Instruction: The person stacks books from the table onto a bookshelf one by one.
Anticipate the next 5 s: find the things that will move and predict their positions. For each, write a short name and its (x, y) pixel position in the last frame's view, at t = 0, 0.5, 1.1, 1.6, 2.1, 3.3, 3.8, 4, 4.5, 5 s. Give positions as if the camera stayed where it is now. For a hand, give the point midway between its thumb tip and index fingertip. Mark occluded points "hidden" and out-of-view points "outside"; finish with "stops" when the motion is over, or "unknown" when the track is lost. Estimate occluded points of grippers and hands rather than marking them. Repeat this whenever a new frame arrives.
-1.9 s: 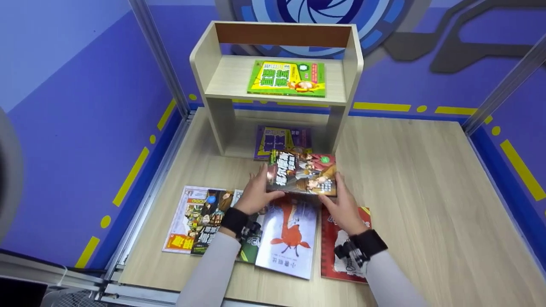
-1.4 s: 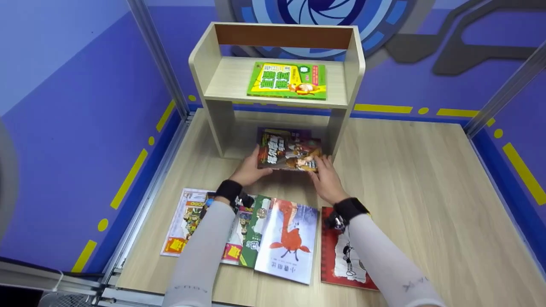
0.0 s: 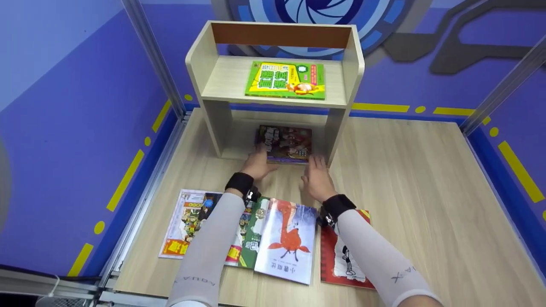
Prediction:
red Wimpy Kid book: (343, 252) (343, 252) (343, 252) (343, 252) (355, 251) (371, 264) (366, 223) (355, 214) (337, 214) (316, 181)
left hand: (274, 158) (289, 179) (309, 213) (326, 240) (334, 256) (351, 227) (336, 199) (324, 198) (304, 204) (283, 180)
right hand: (310, 170) (307, 192) (327, 220) (367, 237) (378, 249) (373, 241) (397, 218) (380, 214) (366, 215) (354, 199)

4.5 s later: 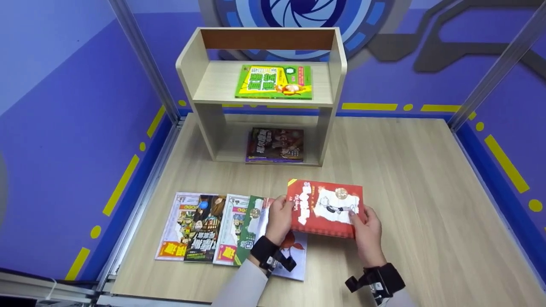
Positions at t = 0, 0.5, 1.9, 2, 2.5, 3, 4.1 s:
red Wimpy Kid book: (325, 208) (305, 177) (276, 75) (277, 71) (277, 77) stops
left hand: (297, 202) (275, 178) (248, 82) (247, 80) (248, 85) (256, 135) (271, 226)
right hand: (357, 210) (343, 194) (317, 87) (317, 84) (316, 96) (320, 152) (323, 210)

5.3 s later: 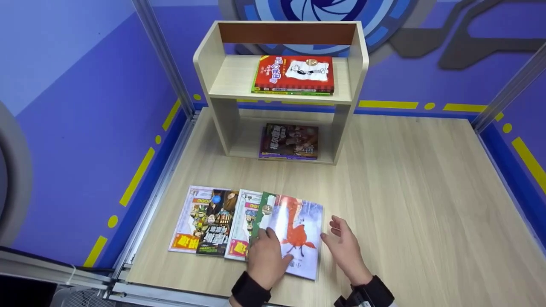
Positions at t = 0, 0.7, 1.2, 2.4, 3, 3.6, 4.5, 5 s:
pale book with orange giraffe: (294, 236) (298, 234) (307, 227) (327, 196) (313, 186) (309, 152) (295, 68) (296, 66)
left hand: (283, 244) (290, 245) (294, 226) (299, 201) (284, 190) (274, 165) (264, 77) (269, 70)
right hand: (330, 227) (333, 225) (354, 209) (361, 199) (351, 196) (345, 169) (333, 83) (332, 77)

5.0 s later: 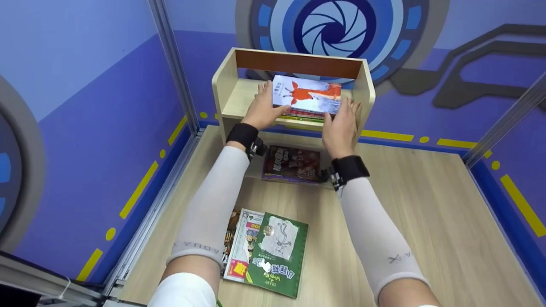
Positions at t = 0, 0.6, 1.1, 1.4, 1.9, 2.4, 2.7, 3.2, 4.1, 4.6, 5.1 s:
green Wimpy Kid book: (277, 254) (277, 254) (277, 254) (277, 254) (277, 254) (281, 254) (281, 254) (282, 251) (297, 253) (309, 230) (312, 213)
left hand: (281, 96) (284, 152) (294, 221) (292, 230) (273, 256) (271, 266) (270, 269) (271, 261) (281, 247) (275, 218) (276, 215)
right hand: (339, 108) (336, 156) (323, 210) (317, 216) (303, 238) (300, 242) (301, 243) (308, 236) (320, 236) (337, 227) (351, 219)

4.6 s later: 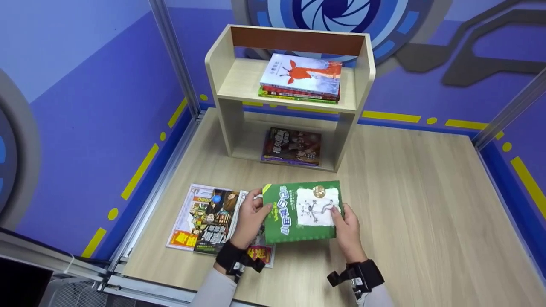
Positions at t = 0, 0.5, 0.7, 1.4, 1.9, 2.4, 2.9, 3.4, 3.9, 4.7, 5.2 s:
green Wimpy Kid book: (303, 211) (306, 195) (308, 190) (300, 173) (293, 149) (287, 134) (290, 137) stops
white comic book with yellow and red title: (258, 240) (258, 240) (258, 240) (258, 240) (258, 240) (258, 240) (258, 240) (258, 240) (258, 240) (257, 228) (257, 225)
left hand: (272, 200) (272, 197) (274, 197) (272, 181) (269, 158) (272, 142) (271, 144) (284, 169) (274, 220) (251, 241) (244, 238)
right hand: (335, 209) (349, 201) (345, 201) (339, 187) (332, 163) (321, 150) (321, 150) (313, 173) (303, 212) (290, 225) (290, 222)

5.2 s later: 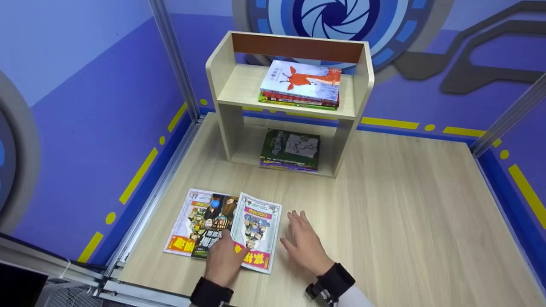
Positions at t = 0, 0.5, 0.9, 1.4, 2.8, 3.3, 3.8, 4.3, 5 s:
white comic book with yellow and red title: (255, 232) (269, 235) (284, 242) (299, 216) (294, 179) (293, 152) (291, 146) stops
left hand: (242, 242) (253, 234) (264, 229) (268, 220) (269, 188) (272, 160) (272, 149) (273, 173) (252, 233)
right hand: (288, 228) (303, 212) (309, 221) (328, 211) (324, 190) (320, 163) (319, 159) (307, 179) (277, 222)

